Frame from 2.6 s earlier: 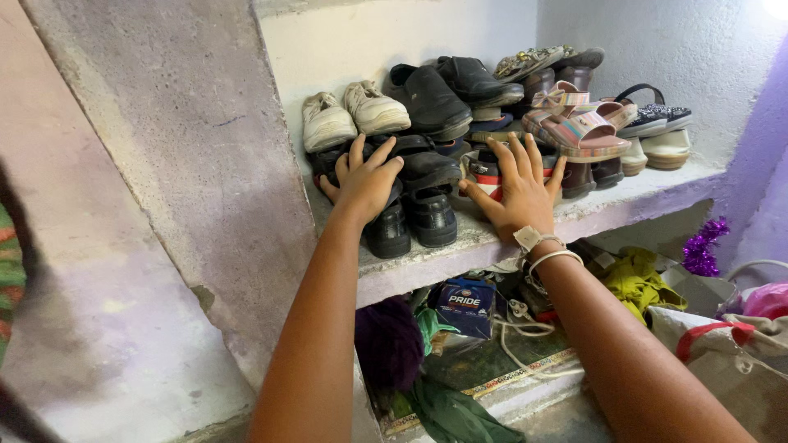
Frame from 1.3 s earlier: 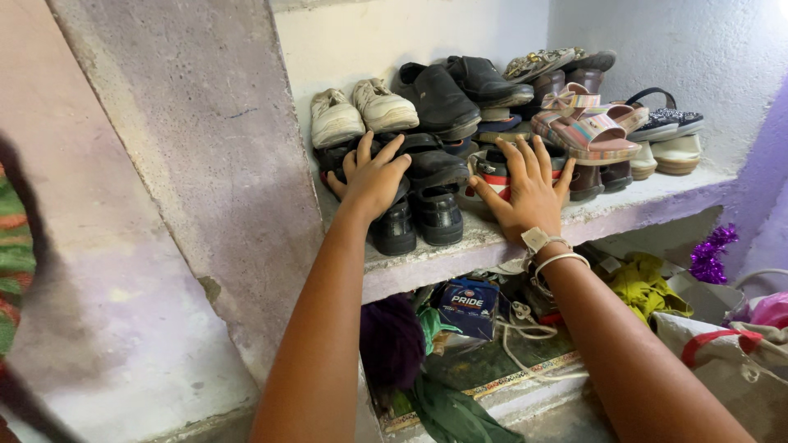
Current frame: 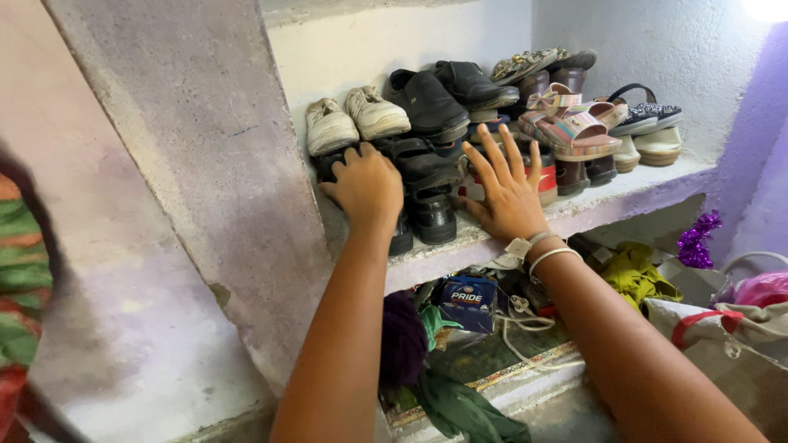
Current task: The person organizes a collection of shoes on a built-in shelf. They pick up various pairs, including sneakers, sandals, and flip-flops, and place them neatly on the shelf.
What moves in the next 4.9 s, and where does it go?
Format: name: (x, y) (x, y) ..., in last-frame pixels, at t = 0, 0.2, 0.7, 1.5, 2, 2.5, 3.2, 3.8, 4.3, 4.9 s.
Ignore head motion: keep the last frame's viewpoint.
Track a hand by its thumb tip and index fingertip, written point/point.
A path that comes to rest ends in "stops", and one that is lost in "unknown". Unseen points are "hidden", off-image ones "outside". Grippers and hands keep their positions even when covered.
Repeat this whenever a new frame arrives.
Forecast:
black strap school shoe: (345, 164) (346, 165) (351, 164) (386, 187) (444, 230) (513, 307) outside stops
black strap school shoe: (425, 166) (425, 166) (426, 157) (468, 211) (524, 247) (560, 355) outside outside stops
black strap school shoe: (399, 236) (399, 236) hidden hidden hidden (483, 211) (523, 403) outside stops
black strap school shoe: (433, 217) (433, 217) (433, 217) (433, 217) (433, 217) (433, 217) (433, 217) (433, 217) (438, 218) (449, 243)
left hand: (382, 161)/(366, 155) (394, 164)/(364, 148) (409, 182)/(371, 152) (436, 248)/(400, 176) (504, 306)/(373, 248) (518, 389)/(443, 297) outside (440, 258)/(436, 250) (441, 280)/(422, 194) (441, 271)/(423, 205)
right hand: (463, 203)/(468, 145) (461, 199)/(443, 159) (455, 196)/(454, 175) (510, 260)/(496, 236) (511, 258)/(501, 266) (535, 321)/(522, 317) outside (474, 259)/(488, 217) (425, 241)/(437, 187) (469, 291)/(496, 246)

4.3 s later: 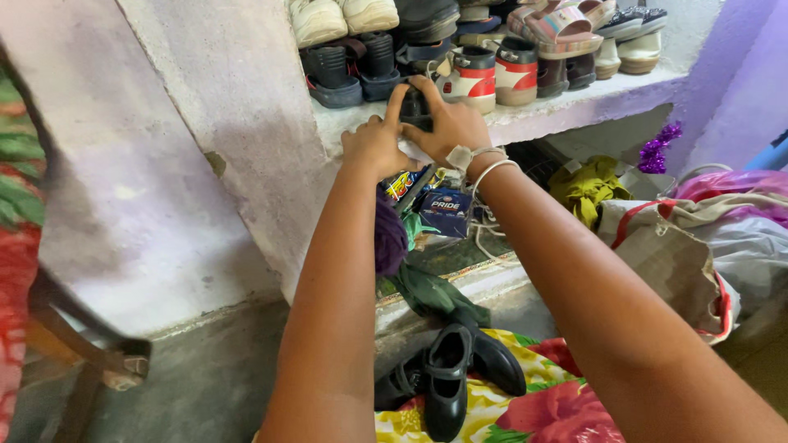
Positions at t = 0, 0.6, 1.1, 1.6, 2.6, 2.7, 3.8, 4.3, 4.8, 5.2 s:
black strap school shoe: (416, 108) (425, 116) (445, 321) (442, 342) (442, 342) (442, 342) (442, 342) (442, 342) hidden hidden
pair of red and white sneakers: (490, 76) (490, 76) (490, 76) (490, 76) (457, 83) (462, 86) (469, 285) (516, 302) stops
left hand: (418, 174)/(402, 86) (418, 156)/(402, 85) (443, 349)/(435, 322) (465, 240)/(451, 228) (443, 107)/(415, 53) (436, 88)/(418, 51) (465, 343)/(446, 290) (442, 205)/(448, 176) (365, 86)/(356, 81) (351, 82)/(322, 48)
right hand: (404, 131)/(416, 75) (442, 165)/(468, 121) (463, 351)/(474, 316) (481, 216)/(492, 187) (444, 95)/(469, 58) (448, 96)/(467, 66) (488, 324)/(496, 297) (489, 183)/(501, 192) (389, 116)/(402, 109) (393, 120)/(406, 111)

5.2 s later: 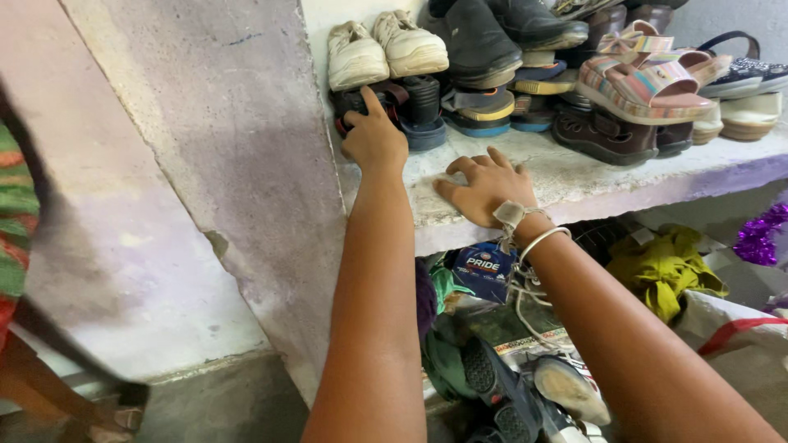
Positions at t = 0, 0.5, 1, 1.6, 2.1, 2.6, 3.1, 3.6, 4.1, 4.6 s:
white lace-up sneaker: (356, 58) (356, 58) (356, 58) (356, 58) (356, 58) (356, 58) (367, 65) (382, 85) (391, 85) (399, 90)
white lace-up sneaker: (409, 46) (409, 46) (409, 46) (409, 46) (409, 46) (409, 46) (454, 47) (524, 65) (620, 69) (659, 89)
black shoe and navy slide stack: (353, 111) (353, 111) (353, 111) (356, 109) (356, 110) (359, 113) (369, 144) (377, 206) (388, 282) (386, 354)
black shoe and navy slide stack: (421, 112) (421, 112) (421, 112) (417, 110) (419, 118) (432, 126) (461, 146) (484, 163) (488, 166) (494, 176)
left hand: (391, 129)/(360, 89) (403, 132)/(357, 95) (392, 132)/(361, 90) (385, 148)/(336, 127) (401, 159)/(357, 142) (392, 154)/(347, 142) (423, 191)/(373, 165) (460, 235)/(388, 209) (472, 266)/(379, 230) (470, 301)/(408, 274)
right hand: (437, 186)/(454, 171) (435, 188)/(453, 172) (429, 184)/(453, 171) (409, 150)/(448, 111) (409, 154)/(447, 132) (422, 157)/(454, 143) (442, 203)/(494, 176) (468, 256)/(540, 225) (497, 311)/(585, 267) (509, 351)/(611, 303)

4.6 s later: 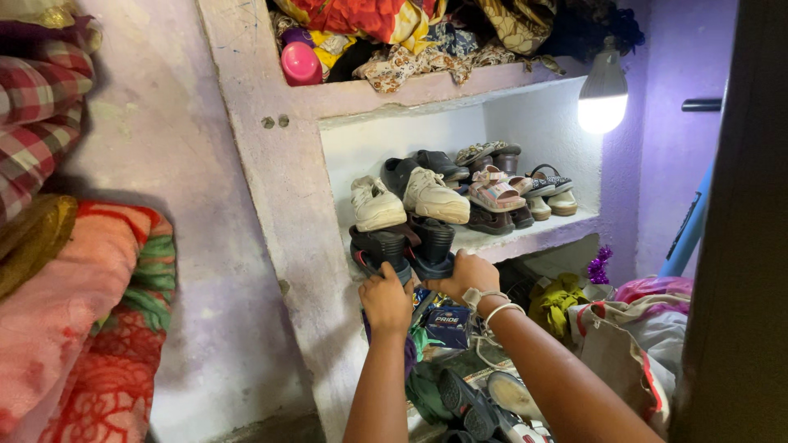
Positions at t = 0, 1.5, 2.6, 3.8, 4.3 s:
white lace-up sneaker: (435, 198) (562, 403) stops
black shoe and navy slide stack: (379, 250) outside hidden hidden hidden
black shoe and navy slide stack: (431, 247) (445, 430) stops
stack of flip-flops: (419, 214) (419, 214) (411, 213) (399, 218) (398, 220)
left hand: (412, 280)/(386, 271) (379, 441)/(377, 442) (417, 222)/(417, 217) (425, 229)/(420, 227) (422, 230)/(421, 233)
right hand: (424, 286)/(461, 269) (521, 320)/(520, 315) (422, 247)/(432, 231) (440, 243)/(440, 235) (441, 242)/(438, 238)

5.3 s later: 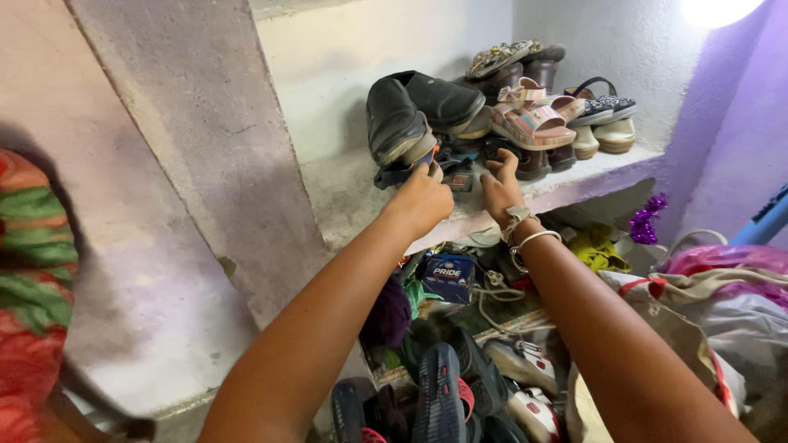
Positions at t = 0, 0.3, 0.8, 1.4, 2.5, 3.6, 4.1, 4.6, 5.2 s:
black leather loafer: (394, 121) (385, 132) (354, 205) (455, 384) stops
stack of flip-flops: (412, 170) (411, 172) (443, 200) (486, 313) stops
stack of flip-flops with navy straps: (472, 129) (472, 129) (472, 129) (472, 129) (472, 129) (453, 111) (456, 112) (454, 114) (450, 116)
left hand: (434, 206)/(431, 207) (448, 224)/(444, 223) (543, 321)/(528, 314) (389, 247)/(387, 248) (465, 149)/(471, 143) (464, 145)/(462, 142) (452, 138)/(452, 142) (459, 157)/(451, 146) (440, 141)/(434, 126)
right hand: (486, 175)/(502, 150) (492, 180)/(491, 178) (539, 222)/(526, 243) (507, 227)/(509, 225) (449, 190)/(460, 169) (453, 190)/(460, 185) (451, 189)/(458, 183) (454, 184)/(456, 184) (457, 186)/(457, 184)

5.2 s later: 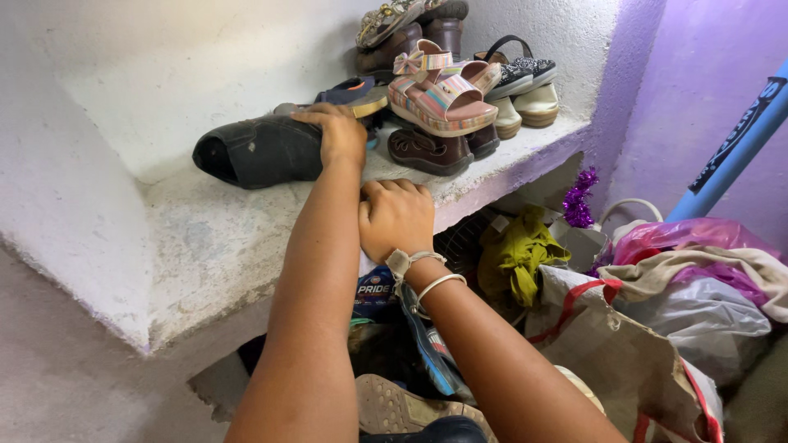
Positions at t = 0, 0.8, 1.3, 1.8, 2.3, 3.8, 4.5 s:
black leather loafer: (261, 151) (261, 151) (261, 151) (261, 151) (261, 151) (282, 177) (460, 392)
stack of flip-flops with navy straps: (352, 101) (351, 97) (348, 108) (356, 146) (491, 398) outside outside
left hand: (345, 135)/(335, 116) (353, 147)/(344, 111) (344, 140)/(334, 129) (346, 225)/(330, 208) outside (318, 247)/(306, 157) (456, 184)/(438, 161)
right hand: (366, 203)/(367, 200) (359, 200)/(366, 205) (357, 202)/(363, 204) (374, 182)/(409, 145) outside/(552, 55) (431, 147)/(447, 102) (541, 97)/(540, 72)

